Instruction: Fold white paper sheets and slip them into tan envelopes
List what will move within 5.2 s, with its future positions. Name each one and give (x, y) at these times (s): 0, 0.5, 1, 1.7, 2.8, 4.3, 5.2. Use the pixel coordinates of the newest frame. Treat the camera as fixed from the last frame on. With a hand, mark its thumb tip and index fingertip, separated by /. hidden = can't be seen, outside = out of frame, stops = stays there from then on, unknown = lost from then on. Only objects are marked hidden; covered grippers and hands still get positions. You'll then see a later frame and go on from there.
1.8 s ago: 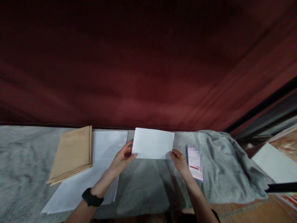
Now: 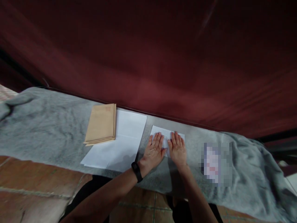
left hand: (164, 150)/(164, 137) (165, 150)/(163, 137) (165, 144)/(167, 134) (165, 142)/(163, 132) (165, 142)/(163, 132) (157, 138)/(156, 128) (169, 151)/(169, 140)
right hand: (170, 143)/(171, 134) (177, 143)/(183, 136) (168, 144)/(168, 134) (173, 144)/(177, 136) (203, 156)/(222, 158) (175, 142)/(180, 136) (173, 144)/(177, 136)

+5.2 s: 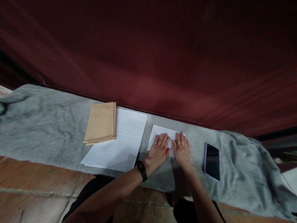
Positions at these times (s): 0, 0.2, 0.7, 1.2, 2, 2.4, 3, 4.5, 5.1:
white paper sheet: (168, 141) (168, 141) (168, 141) (168, 141) (168, 141) (168, 141) (168, 141) (174, 133) (169, 139)
left hand: (170, 150)/(170, 139) (170, 150)/(170, 139) (166, 148)/(167, 137) (162, 145)/(162, 134) (167, 143)/(169, 133) (168, 144)/(169, 134) (167, 144)/(168, 134) (157, 128)/(151, 120) (157, 134)/(156, 125)
right hand: (174, 143)/(177, 135) (174, 143)/(178, 135) (178, 144)/(183, 137) (171, 146)/(174, 137) (172, 141)/(174, 133) (179, 141)/(184, 134) (171, 143)/(172, 134) (190, 138)/(188, 136) (186, 148)/(181, 145)

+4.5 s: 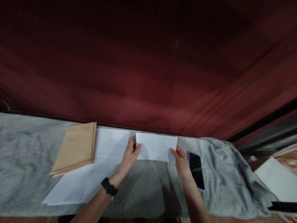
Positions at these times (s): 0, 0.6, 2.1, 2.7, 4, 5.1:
white paper sheet: (156, 147) (153, 154) (152, 163) stops
left hand: (140, 145)/(135, 137) (140, 150)/(140, 142) (156, 173)/(152, 156) (153, 169)/(153, 156) (150, 167)/(152, 155) (147, 164)/(145, 151)
right hand: (171, 150)/(170, 148) (170, 161)/(165, 159) (159, 165)/(157, 156) (161, 162)/(160, 152) (154, 161)/(156, 151) (164, 160)/(166, 151)

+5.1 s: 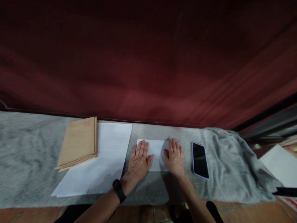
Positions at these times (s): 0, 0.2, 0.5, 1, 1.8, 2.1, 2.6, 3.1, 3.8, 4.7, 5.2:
white paper sheet: (155, 155) (155, 155) (155, 155) (156, 154) (155, 157) (156, 143) (154, 149) (152, 151) (153, 152) stops
left hand: (151, 156)/(148, 143) (150, 155)/(148, 143) (150, 155)/(148, 143) (148, 149)/(151, 141) (146, 144)/(149, 138) (153, 147)/(155, 138) (143, 151)/(146, 142) (159, 174)/(157, 156) (153, 172)/(159, 163) (154, 176)/(160, 166) (155, 177)/(158, 164)
right hand: (167, 151)/(169, 142) (166, 151)/(169, 143) (168, 151)/(171, 142) (167, 149)/(166, 141) (169, 146)/(166, 145) (172, 142)/(171, 145) (167, 154)/(165, 149) (166, 160)/(164, 151) (169, 151)/(166, 148) (161, 155)/(159, 145) (165, 152)/(163, 143)

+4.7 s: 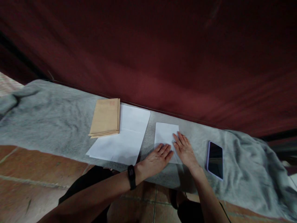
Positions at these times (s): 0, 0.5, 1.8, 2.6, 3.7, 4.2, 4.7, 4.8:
white paper sheet: (168, 142) (168, 142) (167, 142) (168, 133) (168, 133) (178, 125) (173, 133) (171, 135)
left hand: (166, 161)/(173, 154) (167, 162)/(171, 152) (149, 151)/(162, 142) (156, 137)/(156, 135) (157, 135)/(157, 134) (165, 129)/(162, 129) (162, 126)/(161, 124) (161, 127)/(160, 125)
right hand: (175, 145)/(174, 135) (179, 143)/(178, 134) (183, 147)/(176, 139) (179, 142)/(176, 140) (178, 141)/(178, 142) (188, 135)/(186, 138) (183, 141)/(185, 141) (181, 142)/(183, 141)

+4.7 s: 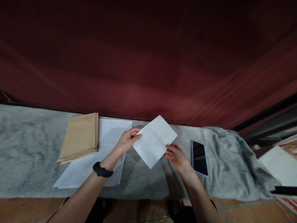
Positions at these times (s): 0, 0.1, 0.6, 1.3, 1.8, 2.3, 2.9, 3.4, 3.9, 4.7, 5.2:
white paper sheet: (155, 141) (154, 143) (150, 150) stops
left hand: (143, 136)/(143, 133) (143, 137)/(143, 135) (140, 140)/(145, 138) (151, 154)/(153, 143) (144, 149)/(139, 139) (150, 158)/(151, 146) (146, 156)/(142, 144) (150, 163)/(150, 150) (147, 159)/(142, 146) (148, 153)/(147, 141) (148, 153)/(146, 141)
right hand: (166, 147)/(169, 146) (165, 148)/(167, 147) (169, 151)/(170, 152) (151, 151)/(150, 142) (162, 148)/(166, 139) (150, 148)/(150, 140) (166, 146)/(170, 138) (154, 154)/(154, 143) (168, 149)/(171, 142) (164, 149)/(166, 141) (169, 149)/(168, 146)

